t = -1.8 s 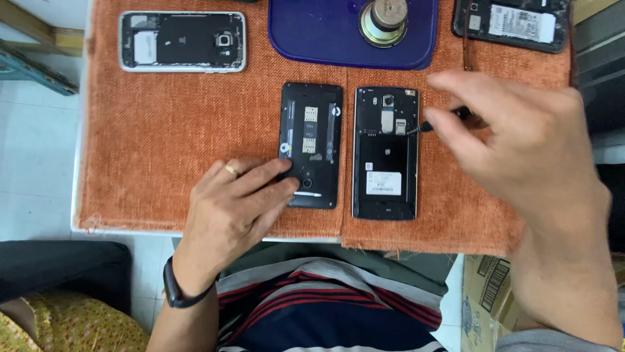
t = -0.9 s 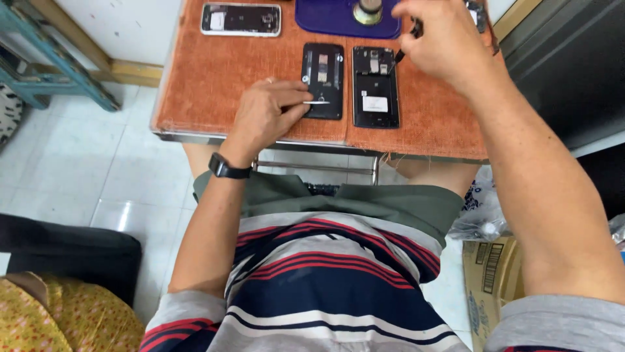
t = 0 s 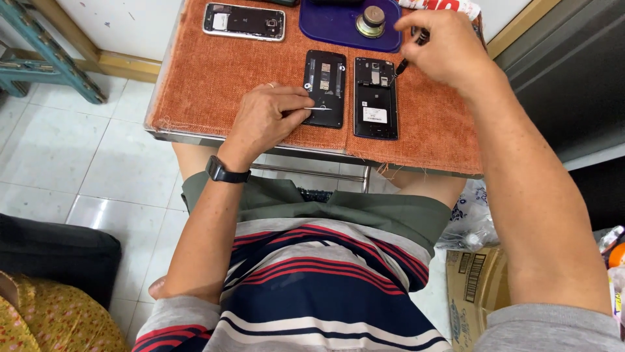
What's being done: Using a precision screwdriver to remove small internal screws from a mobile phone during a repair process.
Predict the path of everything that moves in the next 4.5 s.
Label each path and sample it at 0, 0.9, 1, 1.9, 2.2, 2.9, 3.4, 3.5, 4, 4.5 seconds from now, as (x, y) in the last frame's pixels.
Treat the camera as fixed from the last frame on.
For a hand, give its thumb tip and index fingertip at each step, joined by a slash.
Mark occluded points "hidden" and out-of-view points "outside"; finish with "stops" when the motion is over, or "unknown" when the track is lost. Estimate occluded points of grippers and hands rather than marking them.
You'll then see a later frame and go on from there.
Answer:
right hand: (409, 47)/(395, 31) (410, 43)/(399, 26) (411, 49)/(396, 29) (407, 43)/(401, 23) (408, 50)/(395, 20) (404, 47)/(418, 59) (409, 58)/(394, 32) (399, 48)/(411, 54) (407, 51)/(387, 20) (405, 50)/(394, 14)

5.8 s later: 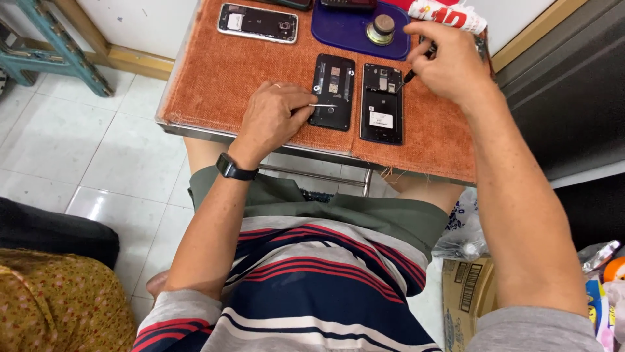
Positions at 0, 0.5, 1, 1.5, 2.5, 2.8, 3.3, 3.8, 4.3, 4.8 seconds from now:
right hand: (416, 57)/(401, 30) (412, 58)/(408, 30) (411, 53)/(406, 45) (406, 57)/(397, 36) (409, 53)/(402, 38) (414, 57)/(404, 36) (419, 57)/(409, 37) (413, 59)/(407, 42) (420, 64)/(401, 30) (408, 53)/(407, 42)

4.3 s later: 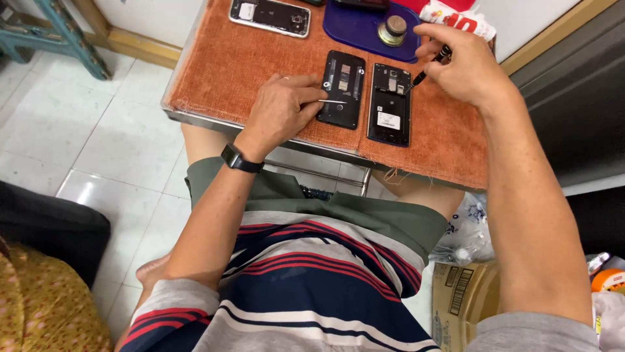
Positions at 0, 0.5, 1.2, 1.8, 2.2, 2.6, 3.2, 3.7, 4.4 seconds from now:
right hand: (433, 66)/(416, 30) (422, 54)/(421, 43) (419, 56)/(423, 32) (427, 59)/(423, 38) (425, 55)/(421, 43) (422, 54)/(427, 43) (425, 57)/(427, 42) (431, 53)/(426, 41) (425, 54)/(424, 48)

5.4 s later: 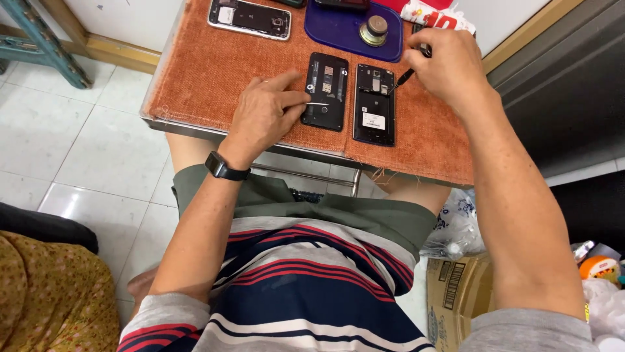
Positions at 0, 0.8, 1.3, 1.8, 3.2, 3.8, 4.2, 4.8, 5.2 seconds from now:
left hand: (305, 105)/(307, 100) (288, 102)/(305, 82) (296, 100)/(306, 95) (297, 101)/(306, 95) (298, 100)/(304, 97) (295, 100)/(303, 99) (299, 102)/(304, 98) (297, 102)/(305, 99) (303, 105)/(307, 95)
right hand: (408, 53)/(406, 49) (413, 66)/(397, 32) (405, 60)/(407, 47) (417, 69)/(396, 31) (415, 62)/(400, 37) (407, 60)/(399, 27) (407, 61)/(394, 29) (411, 55)/(400, 38) (414, 65)/(399, 29)

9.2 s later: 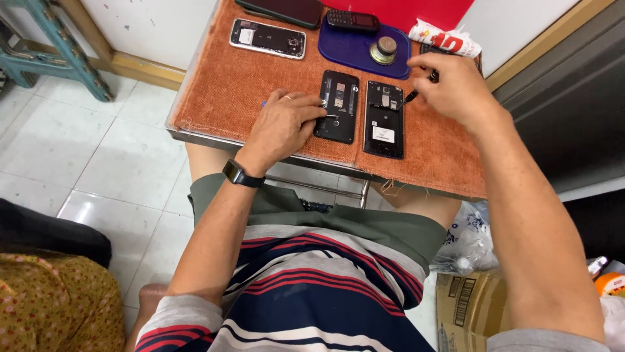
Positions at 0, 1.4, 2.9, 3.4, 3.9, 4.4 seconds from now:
right hand: (417, 81)/(408, 63) (416, 78)/(412, 69) (417, 88)/(404, 50) (409, 79)/(404, 52) (415, 80)/(407, 48) (421, 83)/(402, 55)

